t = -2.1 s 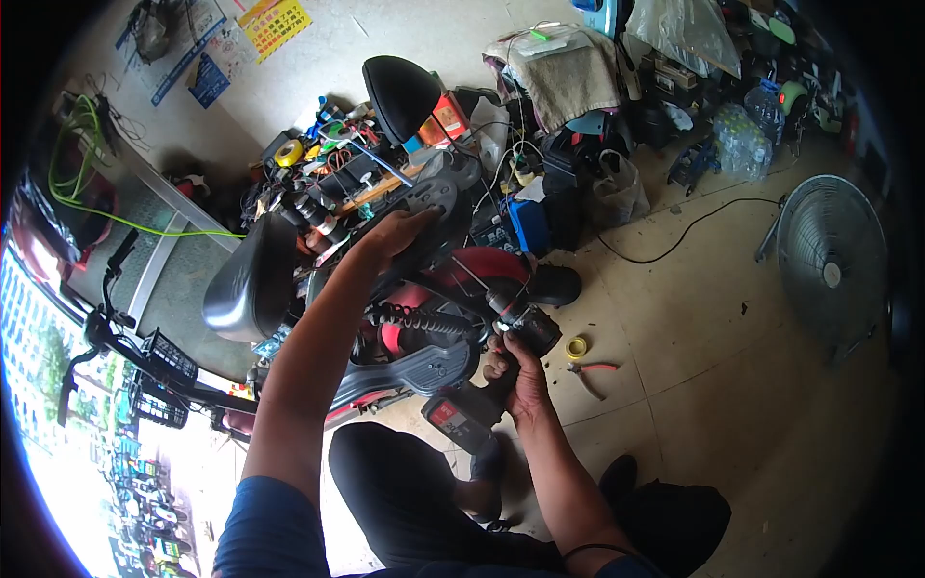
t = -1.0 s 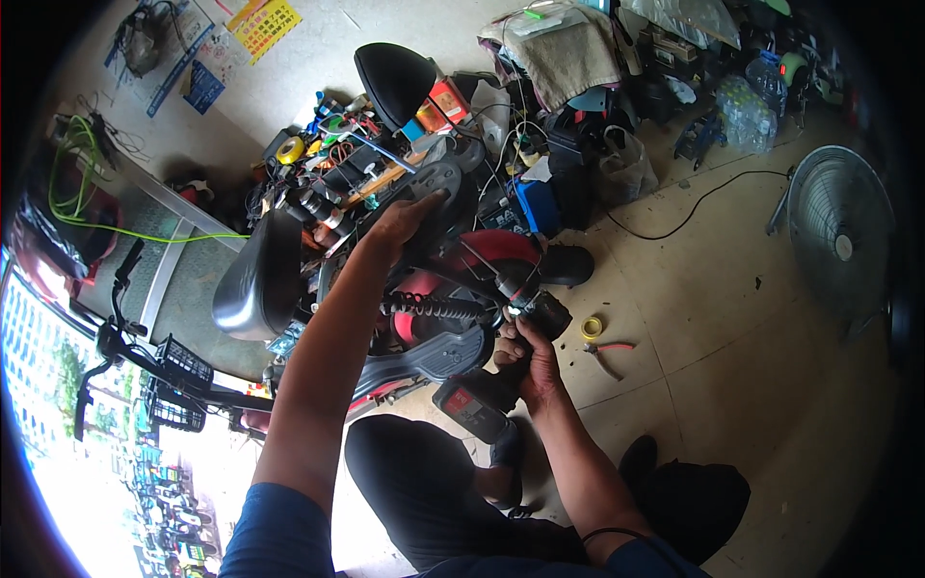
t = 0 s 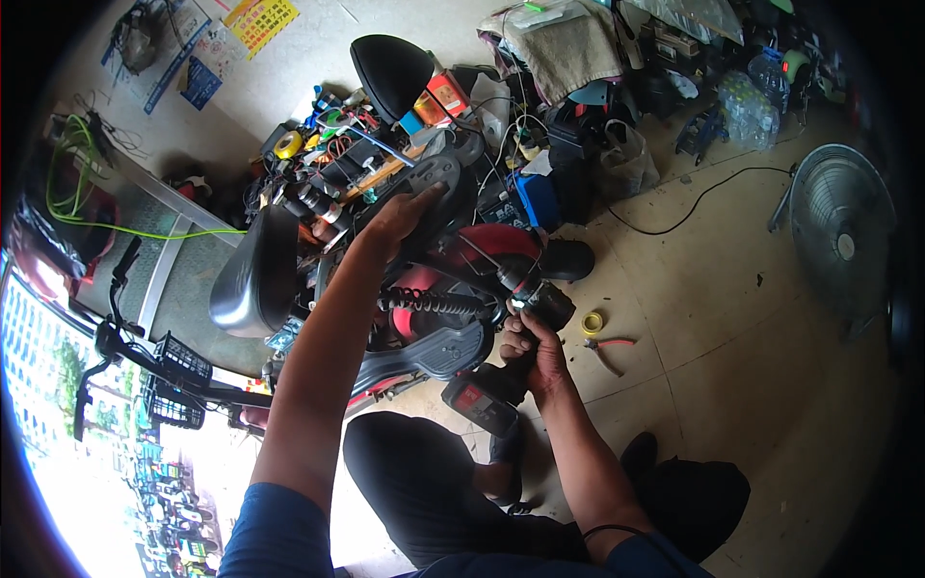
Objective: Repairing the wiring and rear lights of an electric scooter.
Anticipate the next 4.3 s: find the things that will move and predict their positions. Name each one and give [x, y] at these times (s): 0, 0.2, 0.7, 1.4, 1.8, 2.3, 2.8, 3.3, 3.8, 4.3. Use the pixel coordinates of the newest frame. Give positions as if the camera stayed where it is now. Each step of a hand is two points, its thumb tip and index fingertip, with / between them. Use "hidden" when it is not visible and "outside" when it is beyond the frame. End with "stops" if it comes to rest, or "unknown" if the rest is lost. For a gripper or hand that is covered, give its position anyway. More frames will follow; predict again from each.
red and black cordless drill: [519, 344] [517, 344] [517, 342] [520, 341] [523, 341] [530, 332] [532, 339] [533, 334] [531, 336] [540, 333]
black cable with white connector: hidden hidden hidden hidden hidden hidden [458, 282] [462, 237] stops
left hand: [442, 186]/[444, 216] [435, 185]/[435, 208] [435, 264]/[442, 258] [445, 250]/[451, 246] [448, 250]/[447, 253] [429, 337]/[435, 327] [472, 283]/[479, 281] [441, 239]/[454, 231] [462, 258]/[467, 235] [476, 252]/[475, 232]

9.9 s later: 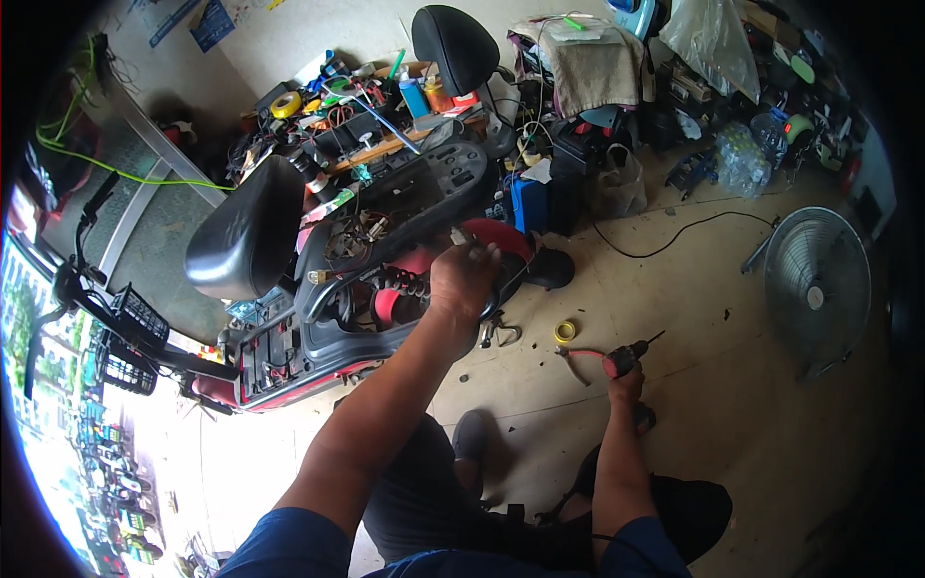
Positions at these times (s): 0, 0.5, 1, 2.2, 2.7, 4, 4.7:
black cable with white connector: [468, 243] [477, 244] [513, 238] [505, 252] [477, 247] [461, 237] [462, 231]
left hand: [466, 247]/[480, 252] [474, 260]/[483, 251] [514, 240]/[521, 238] [500, 244]/[502, 250] [463, 254]/[463, 247] [457, 185]/[452, 198] [457, 191]/[454, 197]
right hand: [618, 369]/[628, 363] [498, 256]/[499, 227] [519, 244]/[525, 232] [504, 292]/[504, 295] [477, 234]/[472, 235] [459, 236]/[460, 240] [461, 233]/[460, 225]

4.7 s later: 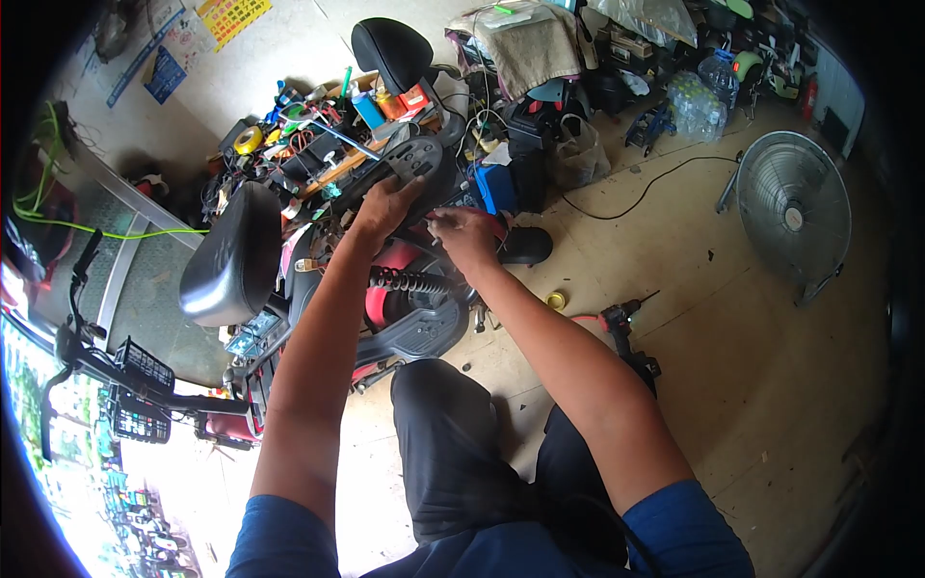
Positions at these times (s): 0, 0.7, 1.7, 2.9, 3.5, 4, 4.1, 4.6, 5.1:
black cable with white connector: [432, 221] [428, 227] [435, 214] [442, 231] [460, 231] [473, 275] [477, 276] [463, 279] [464, 276]
left hand: [420, 185]/[419, 192] [419, 215]/[408, 190] [416, 197]/[411, 191] [418, 193]/[411, 187] [439, 277]/[442, 263] [448, 237]/[463, 231] [453, 240]/[469, 236] [471, 271]/[481, 272] [472, 281]/[479, 277]
right hand: [431, 223]/[429, 216] [428, 213]/[425, 214] [439, 210]/[439, 217] [446, 234]/[456, 232] [477, 233]/[473, 235] [491, 305]/[487, 301] [491, 310]/[490, 306] [574, 324]/[581, 308] [566, 353]/[570, 324]

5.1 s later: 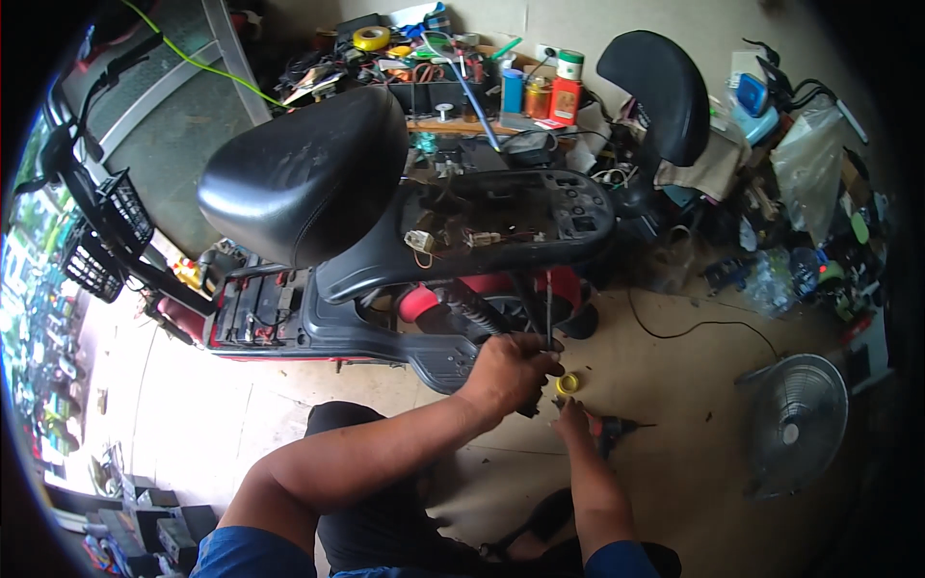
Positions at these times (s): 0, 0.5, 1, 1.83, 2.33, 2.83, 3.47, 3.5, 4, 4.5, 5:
red-handled pliers: [567, 410] [556, 413] [585, 386] [592, 372] [582, 362] stops
black cable with white connector: [546, 347] [549, 339] [561, 328] [547, 341] stops
left hand: [555, 360]/[557, 354] [556, 361]/[556, 354] [572, 351]/[572, 343] [554, 353]/[570, 328] [549, 359]/[567, 329] [544, 358]/[563, 328] [545, 360]/[564, 330] [545, 361]/[564, 329] [544, 357]/[564, 329] [546, 365]/[564, 339] [540, 364]/[564, 334]
right hand: [547, 427]/[565, 403] [551, 427]/[562, 415] [574, 389]/[575, 389] [593, 386]/[592, 359] [593, 378]/[590, 354] [586, 368]/[585, 354] stops

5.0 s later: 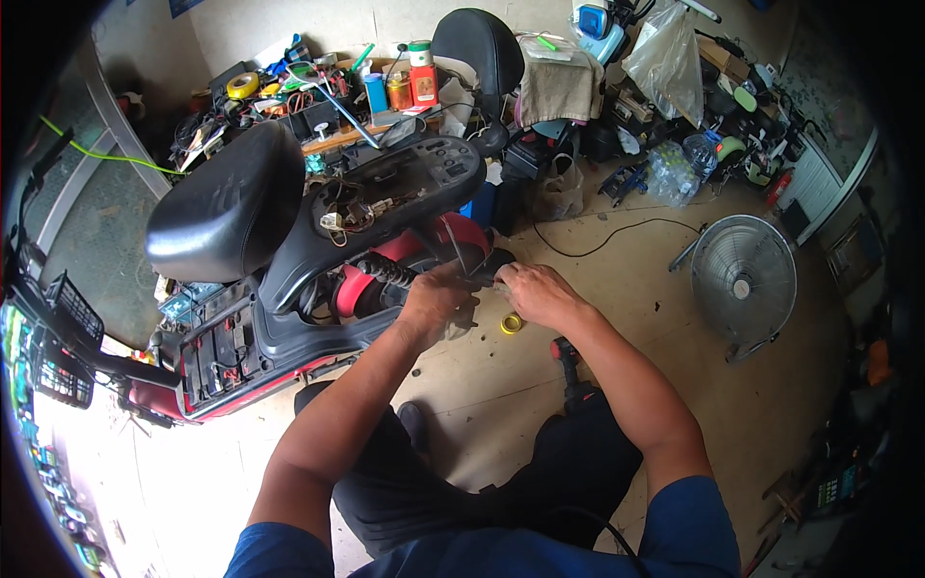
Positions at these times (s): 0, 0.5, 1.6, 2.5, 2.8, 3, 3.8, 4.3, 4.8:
left hand: [467, 300]/[478, 270] [471, 301]/[477, 276] [473, 300]/[479, 275] [469, 300]/[480, 269] [469, 300]/[480, 268] [470, 299]/[477, 280] [469, 300]/[478, 277] [467, 299]/[469, 287] [463, 300]/[476, 272]

